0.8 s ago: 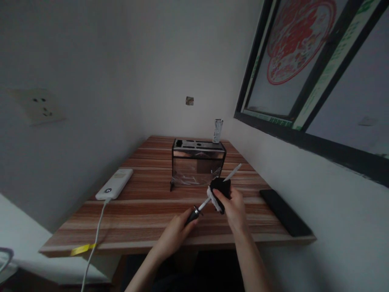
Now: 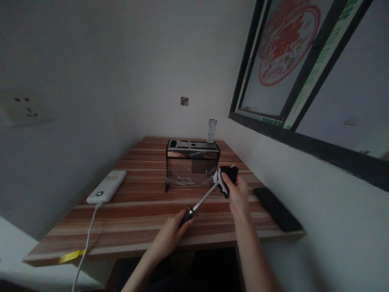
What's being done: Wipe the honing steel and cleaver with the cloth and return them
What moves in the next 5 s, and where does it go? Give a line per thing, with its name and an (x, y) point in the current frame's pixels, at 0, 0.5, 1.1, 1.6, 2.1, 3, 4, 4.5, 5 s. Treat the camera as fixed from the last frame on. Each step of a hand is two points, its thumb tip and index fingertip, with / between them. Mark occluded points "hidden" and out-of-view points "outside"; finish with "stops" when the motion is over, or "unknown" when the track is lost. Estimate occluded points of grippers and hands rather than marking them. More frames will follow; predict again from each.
black and white cloth: (226, 178) (197, 205) (201, 202) (226, 183) (239, 176) (199, 204) (199, 199) (232, 172) (241, 179)
left hand: (191, 221)/(193, 218) (190, 219)/(193, 213) (191, 220)/(193, 217) (191, 222)/(194, 217) (192, 223)/(194, 218) (192, 219)/(195, 214) (190, 217)/(188, 229) (191, 221)/(186, 233) (189, 216)/(186, 229)
right hand: (222, 173)/(222, 174) (192, 203)/(194, 196) (196, 201)/(198, 195) (222, 179)/(222, 177) (237, 170)/(235, 170) (194, 204)/(195, 197) (196, 201)/(198, 194) (232, 170)/(231, 168) (248, 174)/(244, 171)

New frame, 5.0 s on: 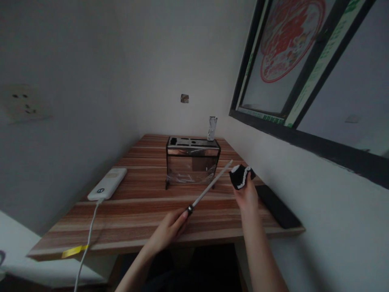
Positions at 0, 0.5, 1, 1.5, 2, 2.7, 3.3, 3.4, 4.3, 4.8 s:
black and white cloth: (241, 176) (206, 200) (198, 204) (196, 204) (200, 205) (201, 205) (216, 194) (221, 189) (236, 175) (211, 191)
left hand: (190, 212)/(186, 225) (187, 211)/(183, 221) (190, 213)/(189, 220) (190, 213)/(192, 217) (191, 215)/(193, 217) (192, 217)/(192, 219) (191, 216)/(191, 221) stops
right hand: (248, 171)/(244, 168) (209, 198)/(206, 193) (194, 203)/(194, 198) (192, 202)/(190, 200) (195, 203)/(195, 199) (195, 203)/(197, 198) (212, 189)/(212, 188) (218, 184)/(216, 184) (236, 168)/(234, 166) (206, 187)/(205, 185)

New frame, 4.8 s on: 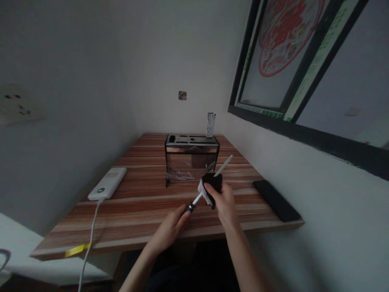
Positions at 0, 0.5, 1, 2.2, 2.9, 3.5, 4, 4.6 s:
black and white cloth: (210, 187) (200, 201) (200, 200) (236, 171) (202, 199) (202, 201) (218, 188) (237, 173)
right hand: (205, 183)/(205, 182) (192, 199)/(195, 193) (194, 198)/(196, 193) (239, 163)/(235, 163) (196, 195)/(198, 192) (195, 199)/(197, 194) unknown

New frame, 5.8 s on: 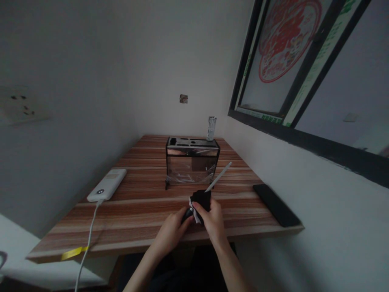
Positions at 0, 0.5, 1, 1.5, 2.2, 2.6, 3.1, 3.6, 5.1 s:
black and white cloth: (200, 204) (200, 205) (204, 203) (227, 185) (234, 178) (208, 196) (200, 204) (205, 201) (216, 189)
right hand: (196, 200)/(197, 195) (195, 203)/(197, 196) (199, 199)/(200, 195) (224, 179)/(224, 180) (233, 171)/(231, 173) (203, 192)/(203, 190) (194, 202)/(196, 195) (201, 197)/(202, 193) (213, 184)/(211, 184)

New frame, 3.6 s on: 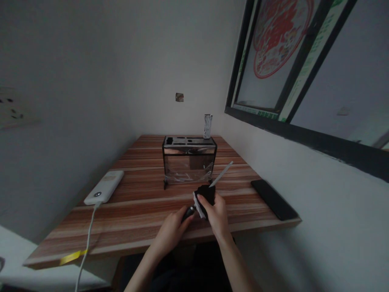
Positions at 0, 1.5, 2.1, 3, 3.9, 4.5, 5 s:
black and white cloth: (204, 199) (214, 187) (199, 202) (202, 199) (237, 169) (210, 191) (199, 201)
right hand: (200, 195)/(201, 191) (211, 181)/(210, 182) (192, 200)/(195, 193) (198, 195)/(198, 192) (235, 162)/(233, 161) (205, 187)/(205, 185) (192, 199)/(195, 194)

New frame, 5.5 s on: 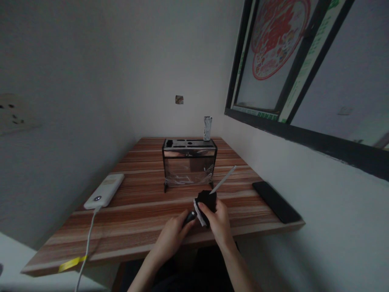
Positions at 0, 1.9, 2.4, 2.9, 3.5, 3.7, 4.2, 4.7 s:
honing steel with black handle: (209, 195) (209, 195) (208, 195) (210, 196) (212, 198) (213, 199) (216, 199) (213, 199)
black and white cloth: (205, 205) (209, 200) (202, 207) (206, 207) (225, 189) (237, 183) (261, 171) (233, 194)
right hand: (200, 203)/(201, 197) (204, 197)/(206, 193) (195, 207)/(199, 198) (201, 204)/(201, 199) (222, 184)/(221, 184) (233, 177)/(232, 176) (261, 164)/(260, 162) (244, 184)/(235, 184)

